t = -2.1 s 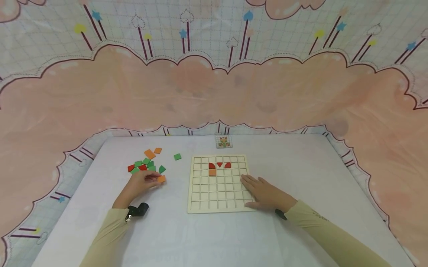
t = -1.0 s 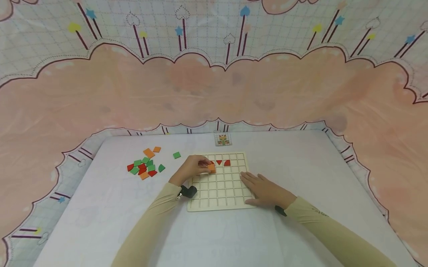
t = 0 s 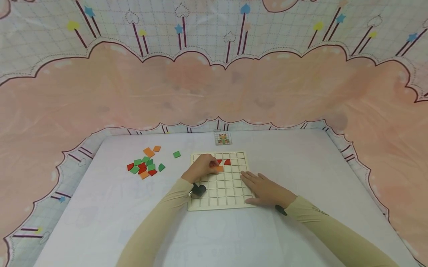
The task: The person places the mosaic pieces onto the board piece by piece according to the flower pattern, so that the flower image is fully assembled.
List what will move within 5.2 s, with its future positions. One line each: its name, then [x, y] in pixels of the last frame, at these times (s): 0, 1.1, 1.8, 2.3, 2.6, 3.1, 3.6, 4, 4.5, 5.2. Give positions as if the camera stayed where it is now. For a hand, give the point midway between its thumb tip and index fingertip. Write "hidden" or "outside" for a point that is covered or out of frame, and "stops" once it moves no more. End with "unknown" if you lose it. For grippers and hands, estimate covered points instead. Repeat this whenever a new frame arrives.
left hand: [215, 170] [213, 167] [156, 165] [137, 176] [138, 177] stops

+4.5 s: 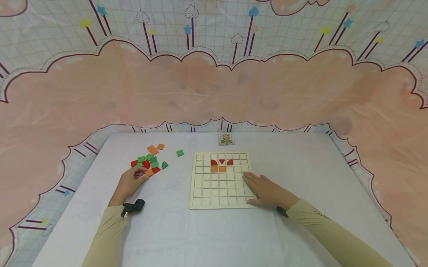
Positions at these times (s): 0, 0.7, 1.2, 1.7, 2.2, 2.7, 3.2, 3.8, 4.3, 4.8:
orange square tile: [149, 173] [150, 173] [170, 163] [200, 160] [220, 162] [228, 164] [229, 168] stops
left hand: [144, 174] [145, 174] [165, 164] [195, 161] [216, 163] [225, 165] [225, 169] [225, 169] [223, 165] [192, 156]

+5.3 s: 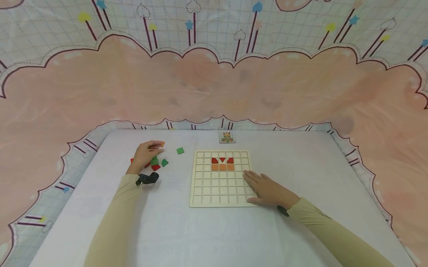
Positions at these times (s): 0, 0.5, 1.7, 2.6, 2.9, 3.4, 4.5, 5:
orange square tile: [162, 144] [161, 144] [172, 148] [172, 148] [170, 149] [182, 156] [223, 173] [223, 174]
left hand: [159, 146] [155, 145] [167, 149] [167, 149] [165, 150] [178, 157] [220, 173] [220, 175]

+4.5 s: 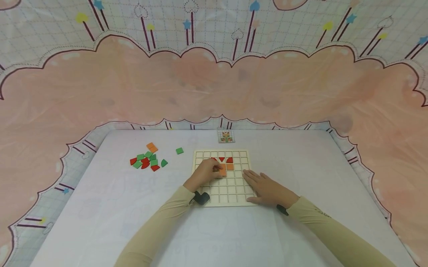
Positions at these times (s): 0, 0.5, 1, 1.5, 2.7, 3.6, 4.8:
left hand: [219, 173] [219, 175] [217, 175] [217, 174] [164, 159] [165, 165] [165, 167]

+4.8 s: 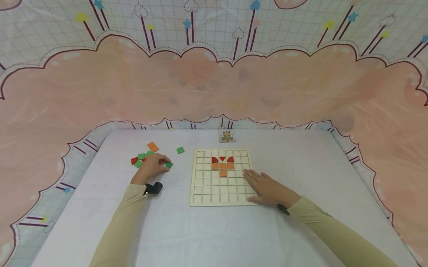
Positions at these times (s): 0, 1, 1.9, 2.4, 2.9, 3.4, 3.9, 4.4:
green quarter-circle tile: [169, 165] [171, 165] [180, 164] [197, 162] [214, 169] [216, 173] stops
left hand: [166, 166] [168, 165] [176, 165] [194, 163] [211, 170] [211, 173] [210, 172] [181, 160]

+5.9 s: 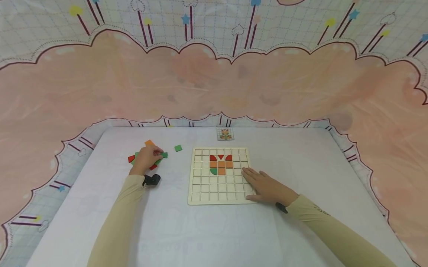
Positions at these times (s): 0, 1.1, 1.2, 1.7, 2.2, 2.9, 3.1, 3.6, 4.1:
green quarter-circle tile: [165, 155] [174, 159] [174, 159] [179, 158] [200, 158] [227, 168] [229, 170] stops
left hand: [159, 155] [168, 159] [169, 159] [174, 159] [195, 159] [223, 170] [225, 171] stops

